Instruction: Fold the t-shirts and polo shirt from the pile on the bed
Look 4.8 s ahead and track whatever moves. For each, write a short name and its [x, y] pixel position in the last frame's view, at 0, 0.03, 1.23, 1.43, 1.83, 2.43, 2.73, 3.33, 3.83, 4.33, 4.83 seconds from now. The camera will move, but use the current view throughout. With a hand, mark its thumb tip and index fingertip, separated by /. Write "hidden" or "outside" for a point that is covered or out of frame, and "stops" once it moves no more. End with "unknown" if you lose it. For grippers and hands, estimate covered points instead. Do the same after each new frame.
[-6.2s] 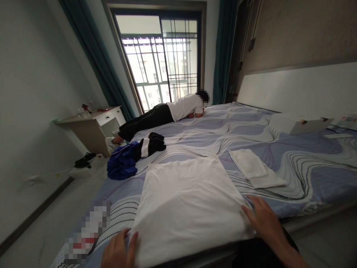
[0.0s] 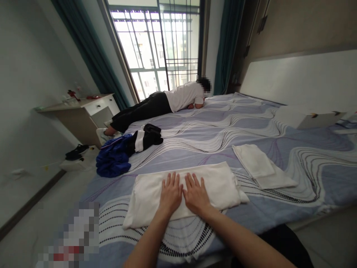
left hand: [181, 185]/[180, 174] [180, 185]/[178, 175] [132, 194]/[132, 199] [134, 198]/[134, 205] [163, 187]/[163, 178] [160, 177]/[157, 169] [149, 175]/[146, 169] [140, 193]/[138, 199] [168, 192]/[167, 180] [126, 195]/[127, 186] [121, 198]/[126, 187]
right hand: [185, 189]/[185, 175] [184, 189]/[186, 175] [234, 172]/[241, 170] [234, 175]/[236, 179] [205, 181]/[206, 169] [204, 168]/[207, 160] [226, 165]/[230, 159] [228, 172]/[231, 174] [186, 196]/[185, 182] [202, 177]/[206, 167] [136, 236]/[142, 207]

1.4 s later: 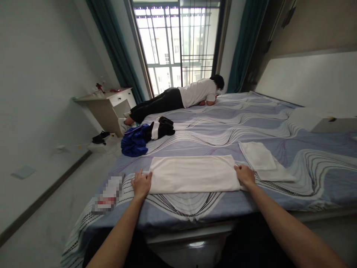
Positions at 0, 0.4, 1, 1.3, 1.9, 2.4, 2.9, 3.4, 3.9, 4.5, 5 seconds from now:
white t-shirt: [194, 174] [192, 174] [189, 174] [192, 176] [192, 175] [189, 176] [190, 178] [192, 176] [201, 168] [212, 171] [210, 172]
left hand: [150, 173]/[150, 179] [175, 166]/[174, 160] [171, 160]/[169, 155] [163, 158]/[160, 154] [155, 169]/[153, 174] [178, 171]/[177, 163] [144, 171]/[145, 164] [141, 172]/[144, 165] [142, 171]/[146, 165] [194, 189]/[188, 174] [192, 188]/[194, 177]
right hand: [236, 167]/[238, 170] [209, 167]/[211, 158] [209, 158]/[213, 152] [229, 158]/[234, 152] [231, 163]/[233, 166] [192, 176]/[192, 166] [207, 164]/[212, 157] [152, 198]/[157, 179] [183, 158]/[181, 163] [229, 172]/[229, 170] [219, 172]/[220, 169]

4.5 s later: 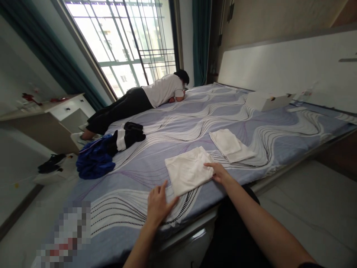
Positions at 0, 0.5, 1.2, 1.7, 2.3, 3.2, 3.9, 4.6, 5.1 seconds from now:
white t-shirt: [189, 170] [187, 171] [178, 181] [178, 183] [182, 182] [181, 181] [187, 182] [229, 142] [230, 144]
left hand: [172, 194]/[164, 181] [169, 195]/[170, 183] [156, 208]/[156, 194] [161, 192]/[166, 181] [167, 173]/[164, 165] [172, 178]/[170, 169] [173, 174]/[171, 171] [219, 127]/[216, 128] [216, 130]/[212, 130]
right hand: [203, 167]/[203, 164] [194, 168]/[195, 165] [190, 171]/[192, 167] [185, 177]/[186, 163] [187, 163]/[190, 155] [189, 179]/[196, 166] [203, 169]/[202, 169] [239, 145]/[241, 147] [238, 146]/[244, 146]

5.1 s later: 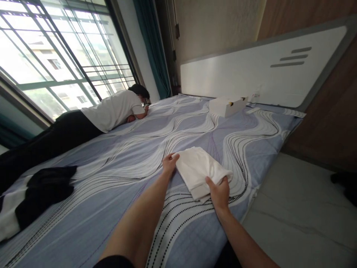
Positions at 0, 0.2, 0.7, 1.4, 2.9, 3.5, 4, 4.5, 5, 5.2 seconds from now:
black t-shirt with red logo: [33, 195] [33, 195] [33, 195] [33, 195] [33, 195] [33, 195] [33, 195] [36, 205] [34, 244] outside
left hand: [179, 155]/[176, 153] [178, 156]/[176, 155] [185, 170]/[182, 160] [199, 189]/[200, 174] outside outside [40, 245]/[14, 248] [10, 233]/[22, 232] outside outside
right hand: [208, 176]/[216, 172] [209, 174]/[216, 169] [209, 156]/[216, 146] [181, 163]/[180, 155] [192, 166]/[191, 158] outside [98, 263]/[101, 236] [97, 261]/[99, 235] [96, 257]/[100, 238] outside/[99, 249]

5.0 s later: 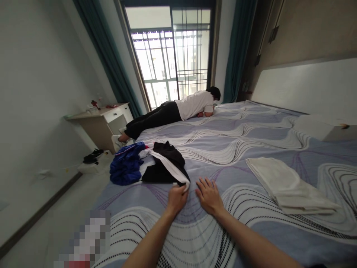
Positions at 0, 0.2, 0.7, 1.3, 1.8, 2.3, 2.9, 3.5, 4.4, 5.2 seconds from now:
black t-shirt with red logo: [166, 165] [176, 183] [188, 192] [199, 205] [196, 210] [187, 219] [180, 219] [205, 253] [207, 267] [193, 240]
left hand: [187, 191]/[188, 192] [206, 223]/[209, 225] [168, 189]/[154, 184] [160, 224]/[155, 215] [163, 216]/[166, 221] [167, 221]/[166, 224] [151, 226]/[137, 218] [176, 234]/[175, 233] [179, 240]/[167, 221] [115, 202]/[115, 198]
right hand: [197, 190]/[196, 182] [198, 195]/[198, 188] [225, 207]/[229, 218] [242, 215]/[240, 201] [209, 201]/[213, 212] [182, 250]/[179, 248] [207, 212]/[211, 215] [218, 213]/[214, 198] [223, 212]/[228, 221] [243, 169]/[245, 166]

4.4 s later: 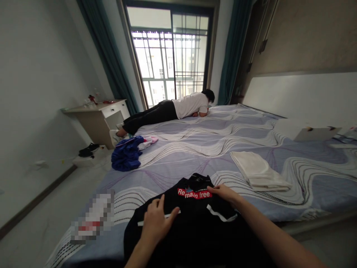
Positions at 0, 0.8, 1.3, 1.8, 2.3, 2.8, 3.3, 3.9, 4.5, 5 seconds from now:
black t-shirt with red logo: [192, 227] [183, 211] [183, 214] [189, 210] [187, 197] [183, 180] [184, 178] [184, 187] [187, 196] [188, 207]
left hand: [172, 205]/[162, 194] [121, 179]/[119, 177] [151, 185]/[147, 177] [151, 178]/[149, 178] [167, 161]/[165, 162] [161, 147]/[160, 149] [165, 144]/[165, 141] [165, 177]/[162, 168] [130, 222]/[134, 225] unknown
right hand: [206, 186]/[210, 193] [224, 155]/[226, 154] [209, 192]/[211, 178] [262, 184]/[262, 176] [207, 161]/[208, 161] [198, 144]/[200, 144] [198, 141]/[198, 140] [199, 170]/[200, 163] [244, 200]/[239, 203] [267, 230]/[258, 232]

